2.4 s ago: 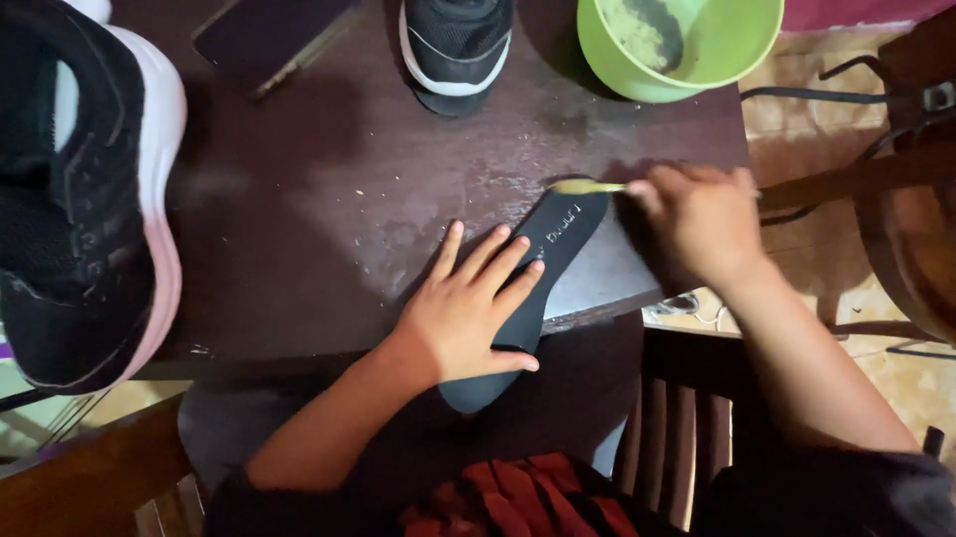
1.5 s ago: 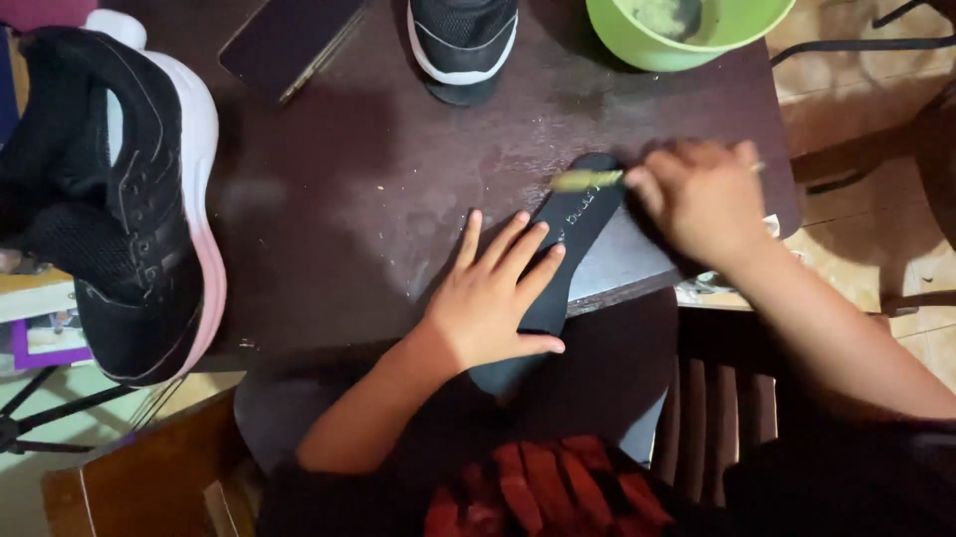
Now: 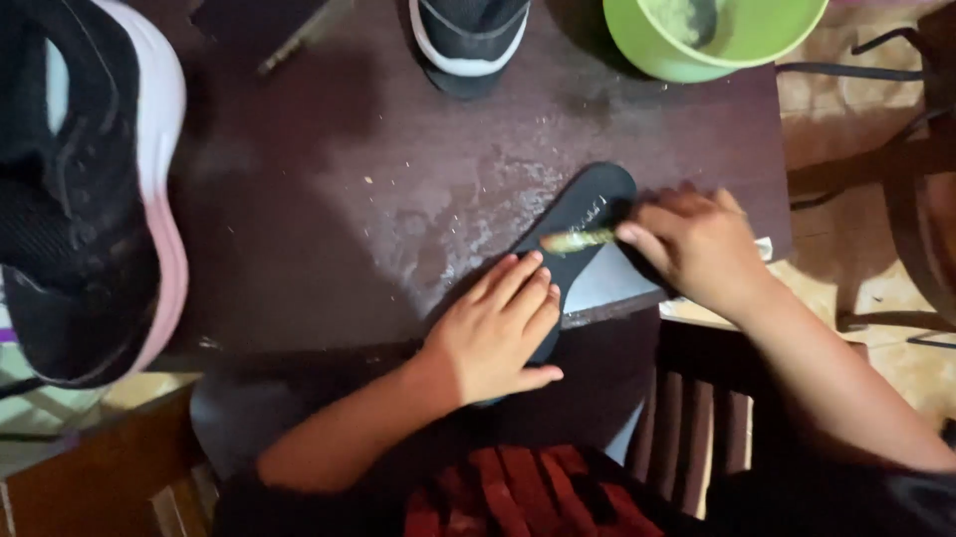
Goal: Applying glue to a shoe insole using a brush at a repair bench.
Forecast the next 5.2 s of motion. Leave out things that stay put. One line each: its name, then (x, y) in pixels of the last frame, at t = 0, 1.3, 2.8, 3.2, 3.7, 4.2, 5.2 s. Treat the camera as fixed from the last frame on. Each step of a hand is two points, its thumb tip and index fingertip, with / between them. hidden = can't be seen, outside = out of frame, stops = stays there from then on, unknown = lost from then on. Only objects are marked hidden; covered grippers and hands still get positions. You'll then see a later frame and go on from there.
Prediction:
yellow-green toothbrush: (592, 237) (657, 182) (644, 175) (597, 231) (644, 181) (631, 223) (629, 185)
left hand: (557, 370)/(553, 286) (562, 365)/(556, 290) (530, 382)/(551, 289) (525, 382)/(552, 288) (524, 390)/(559, 297) (523, 391)/(559, 296) (554, 375)/(562, 290)
right hand: (633, 210)/(653, 216) (678, 199)/(704, 206) (676, 196)/(696, 197) (648, 227)/(666, 227) (671, 200)/(691, 201) (658, 223)/(661, 219) (668, 197)/(687, 206)

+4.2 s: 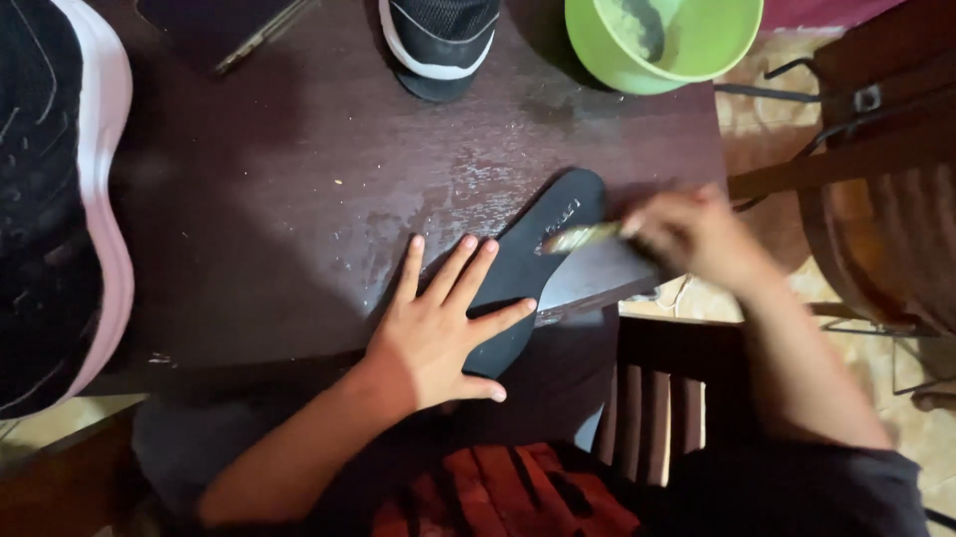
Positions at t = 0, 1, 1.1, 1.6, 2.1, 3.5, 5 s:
yellow-green toothbrush: (595, 234) (591, 198) (582, 252) (585, 219) (611, 184) (581, 198) (590, 197)
black shoe insole: (517, 274) (517, 281) (520, 284) (513, 284) (518, 281) (498, 285) (514, 284)
dark smartphone: (224, 24) (224, 24) (224, 24) (224, 24) (224, 24) (299, 12) (281, 70)
left hand: (498, 400)/(531, 305) (528, 382)/(533, 299) (529, 383)/(534, 298) (525, 385)/(538, 299) (524, 382)/(536, 299) (302, 69)/outside (531, 331)/(524, 299)
right hand: (619, 234)/(621, 231) (627, 209)/(644, 218) (615, 232)/(625, 235) (617, 223)/(620, 204) (634, 195)/(654, 188) (608, 203)/(610, 186) (617, 206)/(623, 195)

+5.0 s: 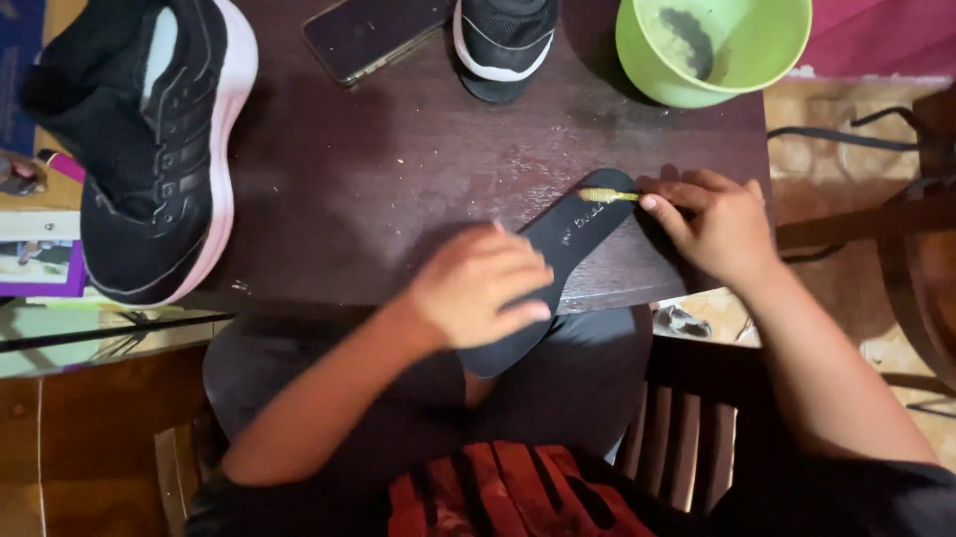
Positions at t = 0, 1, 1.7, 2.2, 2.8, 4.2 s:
yellow-green toothbrush: (621, 195) (658, 190) (613, 199) (654, 190) (643, 181) (613, 216)
left hand: (545, 300)/(543, 272) (533, 320)/(553, 285) stops
right hand: (646, 204)/(655, 196) (672, 195)/(679, 177) (656, 214)/(646, 193) (676, 213)/(686, 207) (669, 198)/(675, 197) (648, 232)/(630, 210)

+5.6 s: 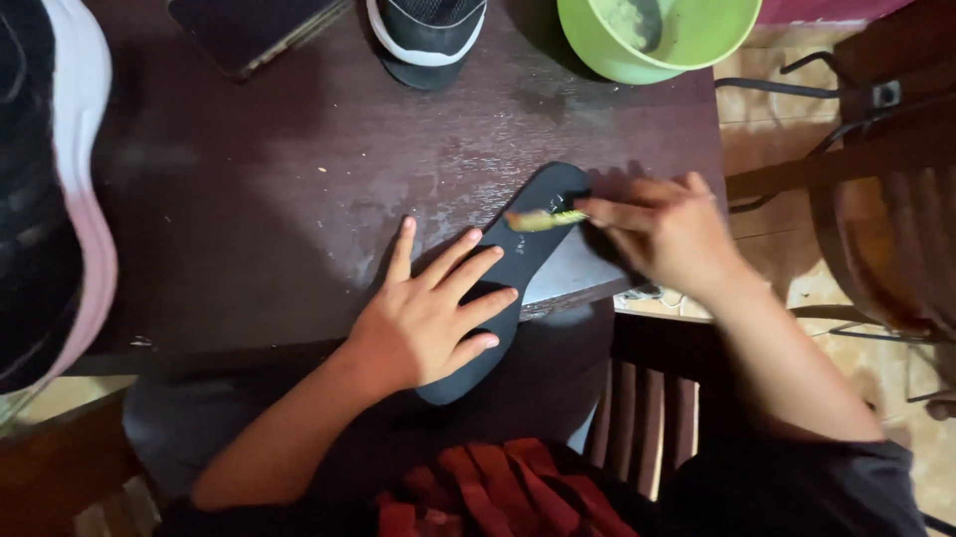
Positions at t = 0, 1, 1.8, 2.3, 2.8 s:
yellow-green toothbrush: (556, 219) (610, 165) (535, 213) (536, 211) (533, 220)
black shoe insole: (497, 280) (498, 282) (493, 279) (472, 282) (481, 273)
left hand: (496, 338)/(510, 294) (491, 330)/(507, 295) (490, 334)/(501, 293) (466, 303)/(432, 233) (510, 349)/(517, 277)
right hand: (603, 212)/(593, 196) (650, 192)/(637, 179) (570, 223)/(560, 213) stops

